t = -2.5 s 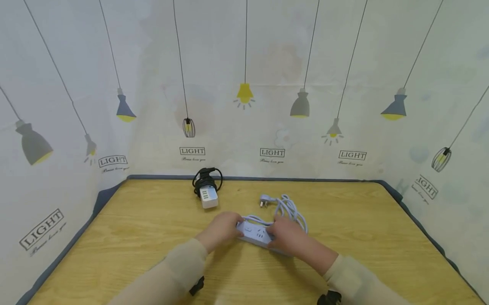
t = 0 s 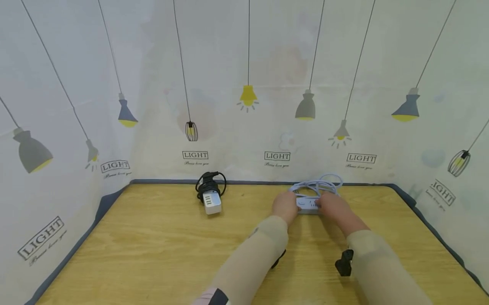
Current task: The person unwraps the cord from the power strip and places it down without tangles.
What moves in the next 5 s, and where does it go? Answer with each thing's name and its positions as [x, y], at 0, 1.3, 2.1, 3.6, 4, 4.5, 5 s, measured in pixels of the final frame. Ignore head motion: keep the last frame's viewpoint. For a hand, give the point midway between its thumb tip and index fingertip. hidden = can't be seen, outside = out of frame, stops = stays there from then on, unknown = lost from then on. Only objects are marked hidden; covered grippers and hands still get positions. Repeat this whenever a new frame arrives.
light blue power strip with coiled cord: [316, 205] [316, 205] [323, 208] [326, 211] stops
left hand: [295, 205] [287, 207] [259, 204] [215, 206] [220, 205] [216, 202] [205, 198]
right hand: [315, 207] [315, 204] [304, 204] [245, 218] stops

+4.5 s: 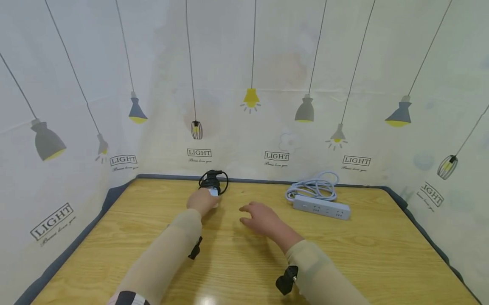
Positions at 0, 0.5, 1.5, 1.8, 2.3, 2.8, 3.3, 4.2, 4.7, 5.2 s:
white power strip with black cord: [211, 186] [208, 186] [222, 187] [230, 190] [240, 195] [247, 201] stops
left hand: [217, 198] [208, 194] [215, 193] [222, 197] [227, 201] [233, 207] [239, 211] [242, 217] stops
right hand: [241, 213] [241, 213] [247, 198] [253, 192] [259, 188] [262, 191] [263, 192] [262, 188] stops

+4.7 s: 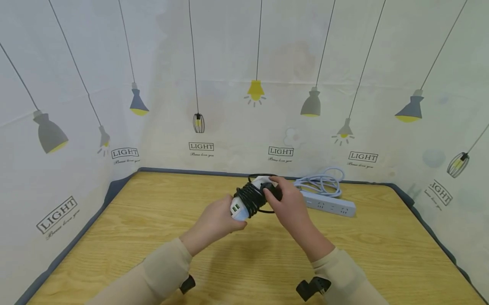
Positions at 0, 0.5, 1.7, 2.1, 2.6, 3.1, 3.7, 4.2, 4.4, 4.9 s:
white power strip with black cord: [250, 198] [253, 200] [256, 197] [256, 197] [253, 195] [253, 194] [257, 193] stops
left hand: [242, 213] [245, 215] [246, 213] [246, 213] [244, 211] [243, 210] [249, 210] [252, 211] stops
right hand: [266, 182] [266, 183] [270, 180] [269, 180] [267, 181] [267, 181] [270, 174] stops

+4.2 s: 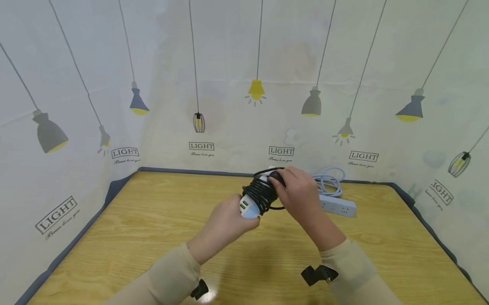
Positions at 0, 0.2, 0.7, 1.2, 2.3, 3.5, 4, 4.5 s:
white power strip with black cord: [260, 194] [261, 192] [261, 192] [261, 191] [264, 188] [251, 181] [256, 189] [261, 206]
left hand: [252, 211] [253, 211] [255, 210] [254, 209] [257, 206] [242, 196] [245, 201] [250, 215]
right hand: [273, 174] [273, 173] [273, 172] [273, 172] [281, 164] [271, 190] [264, 210] unknown

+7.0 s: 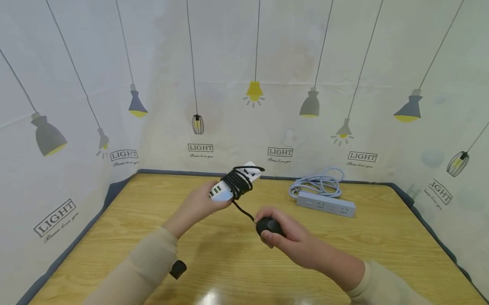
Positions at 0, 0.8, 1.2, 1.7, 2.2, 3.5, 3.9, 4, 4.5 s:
white power strip with black cord: [236, 183] [241, 185] [244, 188] [262, 223] [268, 249] [263, 217] [251, 203] [249, 196] [236, 183]
left hand: [229, 193] [232, 194] [233, 200] [247, 229] [251, 248] [251, 222] [242, 211] [239, 206] [229, 193]
right hand: [258, 222] [266, 215] [266, 209] [275, 190] [281, 178] [279, 178] [270, 206] [270, 208] [278, 199]

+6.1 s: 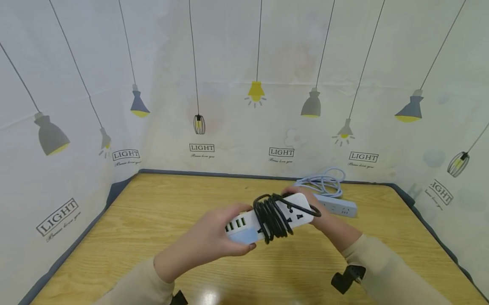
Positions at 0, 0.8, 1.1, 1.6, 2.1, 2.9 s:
white power strip with black cord: [271, 219] [282, 261] [280, 257] [276, 241] [255, 221] [234, 184]
left hand: [255, 226] [264, 257] [263, 253] [261, 242] [256, 222] [227, 194]

